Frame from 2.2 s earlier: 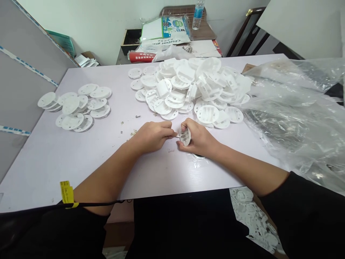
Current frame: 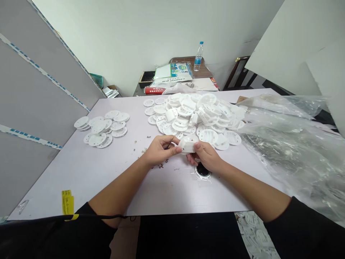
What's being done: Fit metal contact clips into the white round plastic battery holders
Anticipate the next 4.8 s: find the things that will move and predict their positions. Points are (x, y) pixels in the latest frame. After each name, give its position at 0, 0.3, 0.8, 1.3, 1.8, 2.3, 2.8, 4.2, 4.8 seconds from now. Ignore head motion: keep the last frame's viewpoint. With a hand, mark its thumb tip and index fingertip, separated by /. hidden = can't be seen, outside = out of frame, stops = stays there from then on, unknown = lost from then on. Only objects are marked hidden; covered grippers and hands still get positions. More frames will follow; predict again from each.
thin metal pick tool: (171, 144) (169, 149) (171, 144) (156, 138) (145, 134) (151, 137) (135, 132) (171, 148) (172, 151)
small metal contact clip: hidden hidden hidden hidden hidden hidden (137, 141) (180, 149) (180, 152)
left hand: (182, 150)/(181, 148) (183, 158)/(177, 156) (182, 149)/(178, 148) (181, 143)/(180, 140) (149, 136)/(149, 137) (151, 144)/(154, 144) (134, 145)/(136, 139) (179, 150)/(181, 151) (177, 153)/(180, 153)
right hand: (195, 142)/(189, 158) (191, 150)/(193, 164) (190, 148)/(194, 165) (193, 144)/(186, 144) (193, 148)/(189, 136) (194, 151)/(190, 134) (194, 151)/(190, 135) (191, 157)/(183, 143) (192, 155)/(185, 143)

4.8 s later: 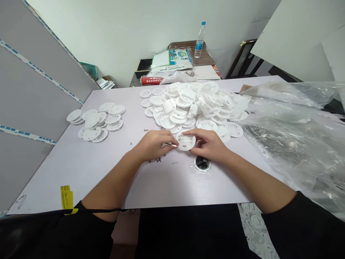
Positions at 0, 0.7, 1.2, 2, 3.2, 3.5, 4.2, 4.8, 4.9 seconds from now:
white round battery holder: (185, 141) (185, 140) (185, 140) (188, 139) (192, 143) (192, 143) (191, 143) (189, 147) (189, 147)
thin metal pick tool: (170, 145) (169, 138) (169, 138) (172, 138) (171, 135) (171, 135) (172, 133) (181, 148) (181, 148)
small metal contact clip: (177, 145) (177, 141) (177, 140) (181, 141) (183, 146) (183, 146) (186, 146) hidden hidden
left hand: (174, 146)/(178, 147) (175, 142)/(174, 141) (176, 141)/(175, 141) (178, 142)/(178, 142) (184, 147)/(176, 143) (185, 147)/(176, 143) (174, 138)/(177, 130) (170, 146)/(182, 150) (170, 147)/(182, 150)
right hand: (191, 149)/(183, 136) (190, 147)/(182, 136) (190, 146)/(182, 136) (190, 147)/(188, 140) (192, 152)/(197, 145) (191, 152)/(196, 146) (194, 148)/(192, 145) (192, 151)/(195, 152) (192, 151)/(195, 152)

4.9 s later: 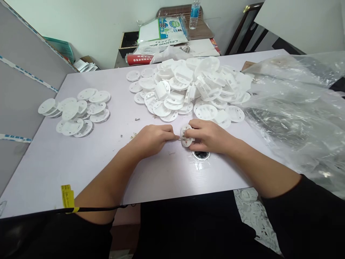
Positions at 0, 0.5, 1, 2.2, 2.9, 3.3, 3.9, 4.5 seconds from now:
white round battery holder: (187, 136) (186, 136) (186, 136) (185, 128) (187, 131) (188, 135) (189, 132) (93, 87)
thin metal pick tool: (177, 138) (180, 138) (182, 136) (169, 122) (169, 124) (169, 126) (169, 124) (91, 101)
left hand: (166, 137)/(179, 140) (164, 140)/(172, 144) (167, 140)/(170, 145) (182, 132)/(177, 129) (184, 132)/(178, 130) (183, 138)/(175, 136) (182, 133)/(176, 133) (99, 89)/(97, 91)
right hand: (190, 141)/(193, 141) (189, 141)/(196, 142) (189, 142)/(195, 141) (187, 126)/(195, 136) (185, 131)/(190, 135) (185, 136)/(193, 136) (186, 133)/(193, 134) (200, 118)/(203, 109)

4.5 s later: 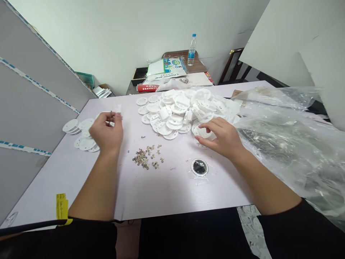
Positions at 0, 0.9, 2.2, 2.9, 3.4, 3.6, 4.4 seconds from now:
white round battery holder: (114, 113) (104, 118) stops
white round battery holder: (202, 129) (189, 135) (186, 143) (194, 139) (185, 143) (184, 143) (182, 145)
thin metal pick tool: (110, 122) (146, 140) (164, 138) (168, 138) (168, 138) (168, 138) (170, 139)
left hand: (118, 114)/(116, 115) (150, 148)/(151, 146) (175, 141)/(170, 142) (178, 142)/(173, 143) stops
right hand: (197, 137)/(199, 130) (199, 137)/(197, 137) (184, 141)/(189, 139) (189, 135)/(192, 127) (183, 142)/(189, 138) (182, 144)/(186, 141) (181, 147)/(185, 144)

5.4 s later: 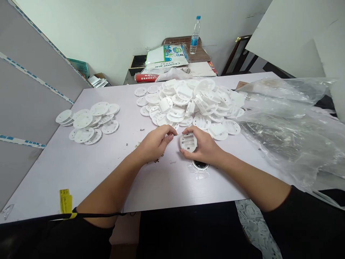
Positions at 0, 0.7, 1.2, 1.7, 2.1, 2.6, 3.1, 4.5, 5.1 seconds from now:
white round battery holder: (188, 142) (186, 146) (185, 146) (186, 147) (193, 140) (189, 144) (190, 146) (183, 135) (183, 135)
thin metal pick tool: (174, 135) (178, 143) (181, 141) (181, 142) (175, 136) (168, 132) (169, 133) (164, 138) (165, 132)
left hand: (172, 137)/(176, 137) (173, 144)/(179, 145) (169, 148)/(174, 148) (168, 146)/(175, 147) (176, 138)/(180, 135) (172, 133)/(174, 131) (173, 135)/(175, 134) (179, 143)/(173, 142) (177, 140)/(172, 140)
right hand: (182, 151)/(183, 135) (183, 153)/(181, 142) (182, 152)/(183, 143) (182, 152)/(184, 142) (185, 147)/(190, 134) (188, 145)/(179, 148) (185, 144)/(184, 145) (183, 139)/(187, 142) (184, 138)/(188, 144)

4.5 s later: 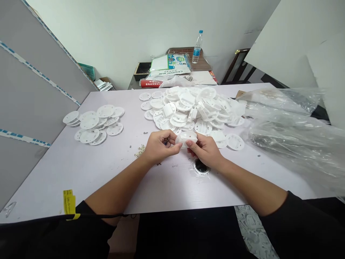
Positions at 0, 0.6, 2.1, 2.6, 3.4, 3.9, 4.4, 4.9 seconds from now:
thin metal pick tool: (168, 141) (169, 136) (150, 135) (152, 137) (167, 136) (169, 137) (170, 139) (170, 134)
left hand: (183, 146)/(176, 145) (180, 144)/(176, 144) (148, 143)/(150, 142) (147, 144)/(148, 145) (173, 141)/(173, 139) (175, 142)/(174, 141) (176, 141)/(176, 141) (178, 142)/(174, 136)
right hand: (186, 143)/(189, 146) (187, 142)/(190, 148) (199, 145)/(185, 140) (197, 145)/(185, 140) (188, 143)/(183, 135) (185, 147)/(183, 138) (184, 148)/(182, 139) (186, 149)/(185, 139)

